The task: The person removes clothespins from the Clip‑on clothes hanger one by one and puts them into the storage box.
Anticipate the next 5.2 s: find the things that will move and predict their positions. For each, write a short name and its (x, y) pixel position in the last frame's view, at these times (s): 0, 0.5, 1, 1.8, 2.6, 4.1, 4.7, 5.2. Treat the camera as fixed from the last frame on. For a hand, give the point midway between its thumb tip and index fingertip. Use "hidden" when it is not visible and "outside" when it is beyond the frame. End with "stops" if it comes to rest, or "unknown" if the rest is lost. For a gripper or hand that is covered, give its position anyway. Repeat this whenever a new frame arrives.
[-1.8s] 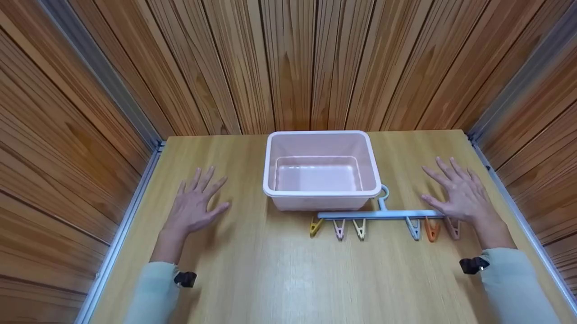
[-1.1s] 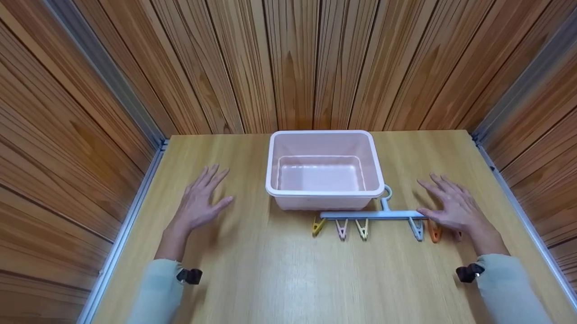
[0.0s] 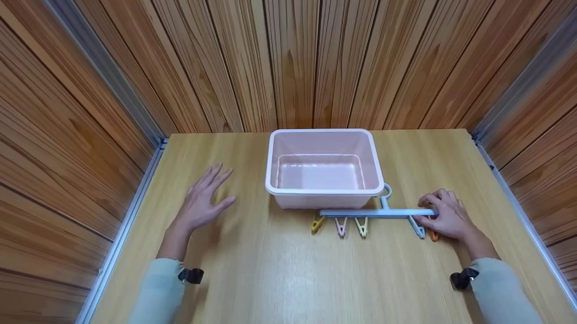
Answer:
light blue clip-on clothes hanger: (386, 212) (387, 213) (393, 212) (395, 215) (397, 207) (387, 183) (379, 172) (375, 172)
yellow clothespin: (316, 225) (317, 225) (323, 227) (322, 235) (320, 230) (306, 191) (296, 164) (288, 165)
pink clothespin: (342, 228) (342, 227) (348, 229) (348, 237) (346, 230) (328, 193) (318, 171) (312, 172)
left hand: (238, 184) (237, 185) (235, 182) (233, 173) (241, 176) (261, 170) (271, 175) (276, 170)
right hand: (421, 212) (421, 215) (429, 215) (432, 217) (437, 208) (421, 191) (413, 190) (407, 189)

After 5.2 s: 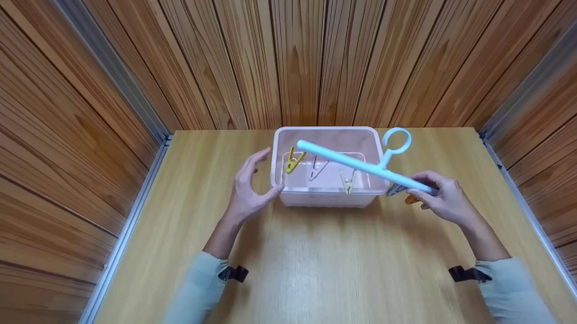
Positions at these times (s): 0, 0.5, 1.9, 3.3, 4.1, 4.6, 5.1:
light blue clip-on clothes hanger: (380, 171) (373, 175) (369, 182) (369, 185) (373, 185) (367, 183) (369, 182)
yellow clothespin: (293, 163) (285, 171) (270, 172) (272, 173) (273, 173) (274, 170) (274, 166)
pink clothespin: (316, 170) (310, 177) (307, 186) (313, 192) stops
right hand: (413, 188) (409, 190) (402, 195) stops

